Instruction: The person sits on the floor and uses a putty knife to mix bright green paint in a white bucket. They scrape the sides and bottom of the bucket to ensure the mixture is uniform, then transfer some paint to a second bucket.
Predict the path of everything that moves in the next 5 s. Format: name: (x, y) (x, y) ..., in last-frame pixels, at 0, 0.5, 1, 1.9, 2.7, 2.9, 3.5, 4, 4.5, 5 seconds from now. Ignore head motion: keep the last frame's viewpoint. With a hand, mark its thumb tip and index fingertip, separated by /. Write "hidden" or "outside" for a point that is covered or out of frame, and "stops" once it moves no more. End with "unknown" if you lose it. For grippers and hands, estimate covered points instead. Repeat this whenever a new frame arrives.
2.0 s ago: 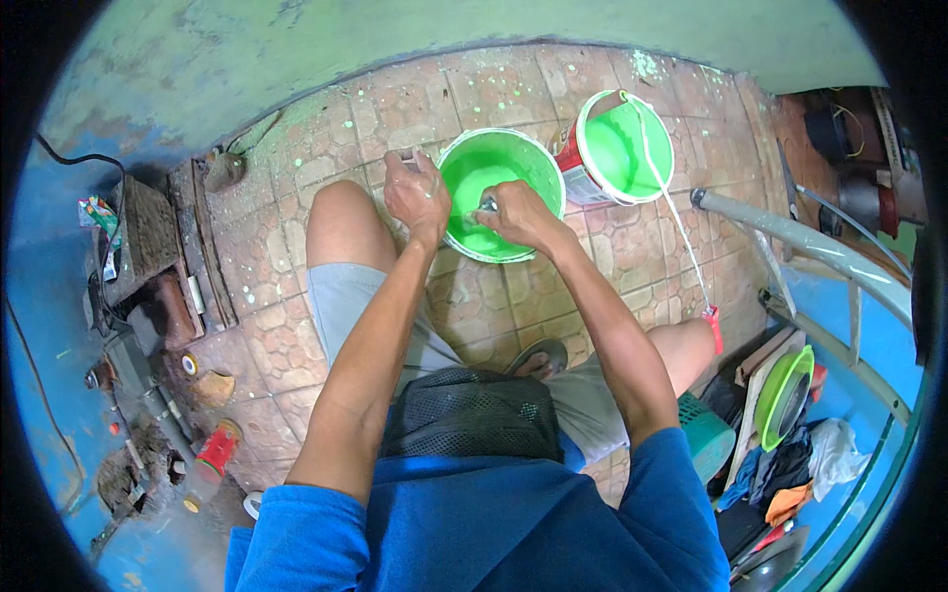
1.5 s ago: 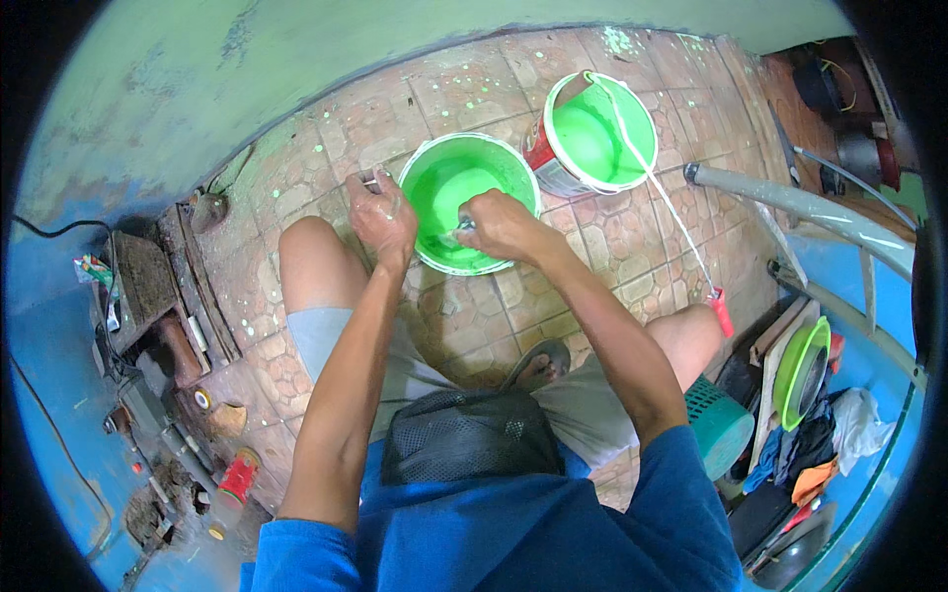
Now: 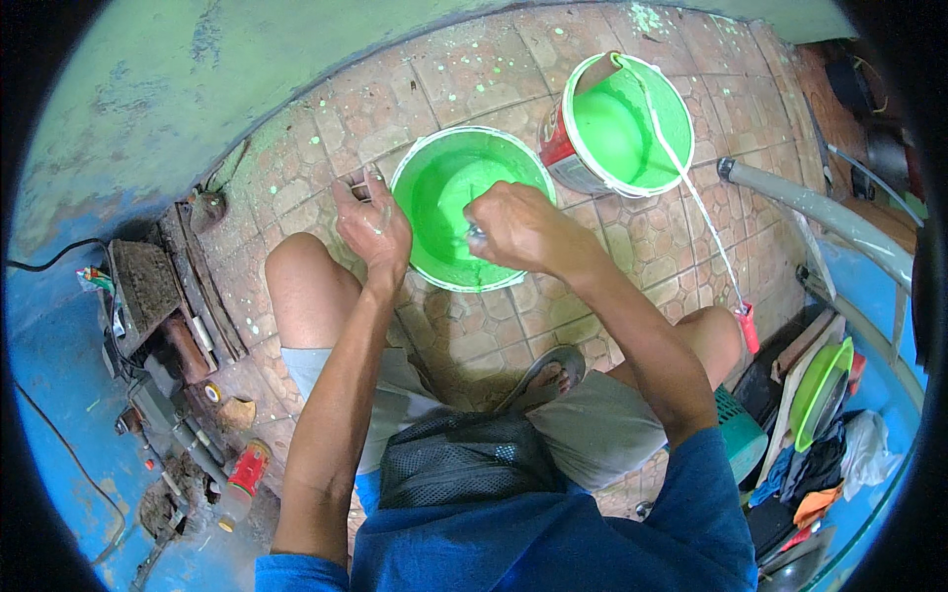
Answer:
putty knife: (474, 225) (460, 218) (475, 195) (474, 219) (471, 252) (464, 245) (466, 222) (475, 194) (467, 221) (473, 250)
right hand: (474, 242)/(485, 228) (455, 221)/(473, 217) (468, 197)/(490, 196) (485, 228)/(489, 217) (476, 256)/(493, 248) (466, 249)/(480, 235) (464, 225)/(483, 216) (474, 198)/(494, 195) (484, 227)/(484, 219) (488, 259)/(492, 248)

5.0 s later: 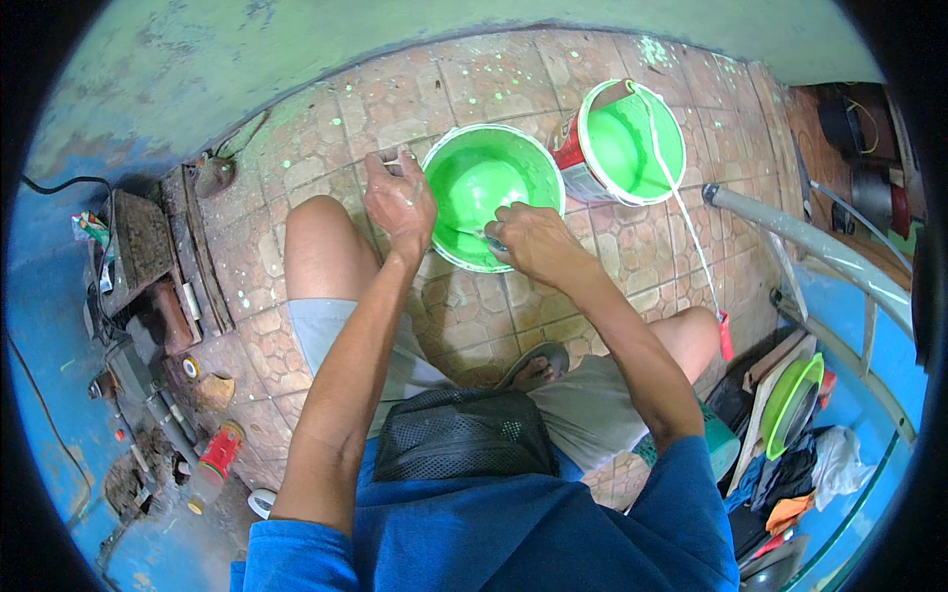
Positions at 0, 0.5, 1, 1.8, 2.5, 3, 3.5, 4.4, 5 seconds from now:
putty knife: (483, 237) (506, 188) (515, 214) (488, 206) (485, 207) (494, 213) (502, 180) (495, 226) (493, 211)
right hand: (497, 247)/(500, 237) (522, 198)/(532, 195) (520, 219)/(531, 212) (490, 208)/(495, 191) (487, 210)/(495, 195) (494, 224)/(502, 207) (509, 191)/(518, 179) (504, 239)/(509, 225) (490, 215)/(506, 211)

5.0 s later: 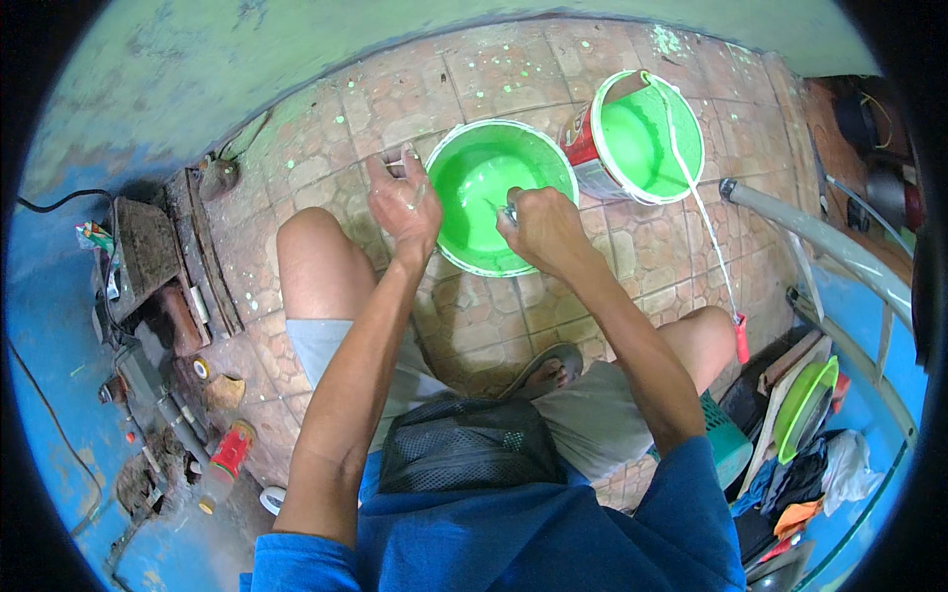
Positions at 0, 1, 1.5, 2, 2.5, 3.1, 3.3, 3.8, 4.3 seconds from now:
putty knife: (504, 212) (482, 243) (516, 188) (497, 248) (504, 196) (521, 221) (483, 206) (483, 206) (492, 186)
right hand: (500, 216)/(517, 212) (498, 245)/(499, 239) (530, 191)/(536, 191) (501, 252)/(512, 248) (512, 203)/(524, 201) (522, 222)/(533, 218) (495, 208)/(507, 202) (495, 204)/(509, 199) (500, 188)/(517, 184)

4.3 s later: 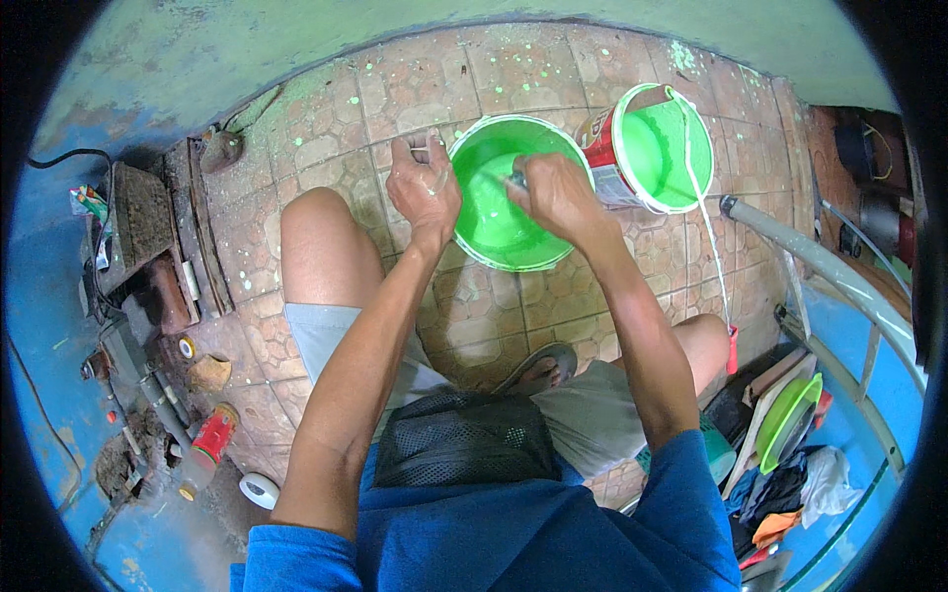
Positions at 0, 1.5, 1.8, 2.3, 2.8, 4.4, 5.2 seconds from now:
putty knife: (507, 181) (506, 192) (510, 221) (542, 220) (542, 189) (517, 166) (510, 164)
right hand: (515, 183)/(531, 181) (516, 192)/(531, 191) (515, 222)/(532, 219) (542, 222)/(551, 222) (546, 192)/(554, 190) (522, 171)/(535, 170) (512, 171)/(529, 169)

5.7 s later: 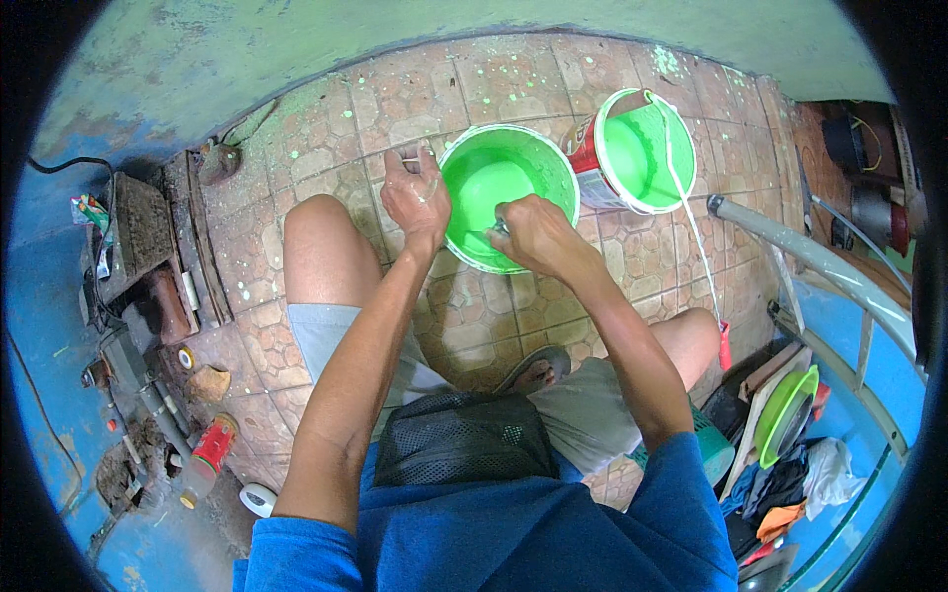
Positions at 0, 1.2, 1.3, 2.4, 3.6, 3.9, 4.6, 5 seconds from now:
putty knife: (490, 229) (508, 182) (523, 196) (555, 234) (471, 212) (441, 197) (408, 187) (408, 185)
left hand: (426, 149)/(413, 162) (426, 148)/(414, 162) (426, 146)/(415, 162) (427, 149)/(413, 158) (470, 243)/(470, 245) (458, 231)/(456, 235) (433, 220)/(431, 223) (431, 220)/(432, 222)
right hand: (500, 230)/(512, 223) (513, 187)/(530, 188) (518, 200)/(536, 202) (570, 252)/(573, 246) (654, 189)/(667, 200) (657, 183)/(666, 192) (666, 187)/(672, 189) (680, 191)/(691, 192)

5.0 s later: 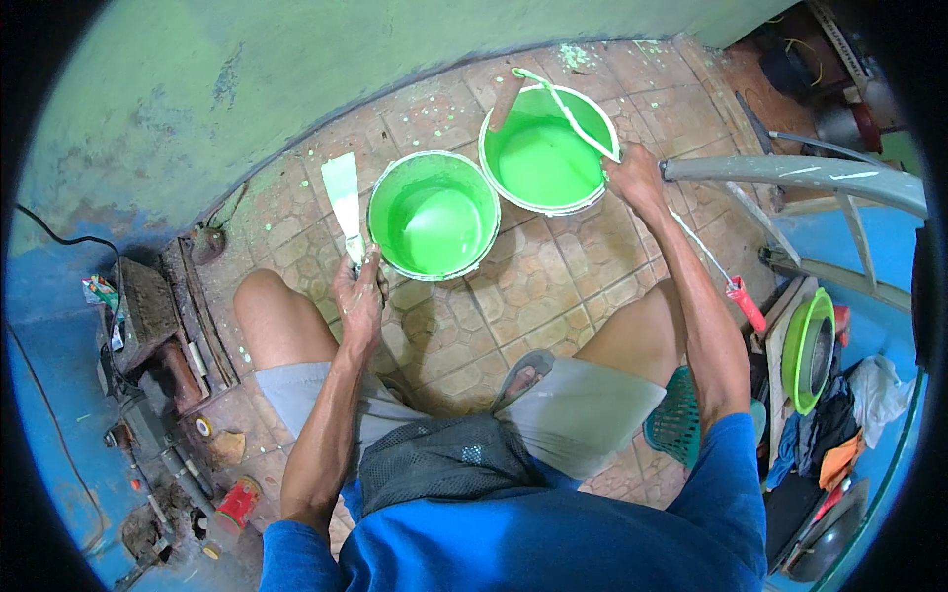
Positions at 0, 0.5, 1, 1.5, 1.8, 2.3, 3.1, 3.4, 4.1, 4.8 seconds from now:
putty knife: (350, 225) (354, 216) (355, 212) (356, 213) (356, 212) (357, 213) (351, 218) (347, 218) (340, 213) (401, 197)
white paint bucket with red label: (548, 149) (534, 135) (530, 136) (527, 137) (528, 136) (530, 137) (548, 142) (544, 159) (557, 164) (562, 160)
long paint roller with red handle: (635, 178) (636, 149) (630, 145) (624, 153) (622, 156) (621, 160) (635, 161) (619, 177) (632, 192) (631, 188)
left hand: (375, 250)/(377, 253) (378, 238)/(383, 235) (380, 236)/(383, 231) (381, 236)/(382, 232) (381, 235)/(382, 233) (381, 235)/(383, 234) (376, 237)/(378, 235) (374, 238)/(380, 236) (365, 238)/(374, 242) (414, 225)/(427, 223)
right hand: (601, 161)/(615, 160) (599, 132)/(614, 130) (592, 128)/(608, 126) (587, 136)/(603, 128) (580, 140)/(600, 128) (577, 144)/(598, 131) (603, 145)/(618, 142) (594, 167)/(603, 164) (597, 175)/(608, 170) (548, 205)/(562, 187)

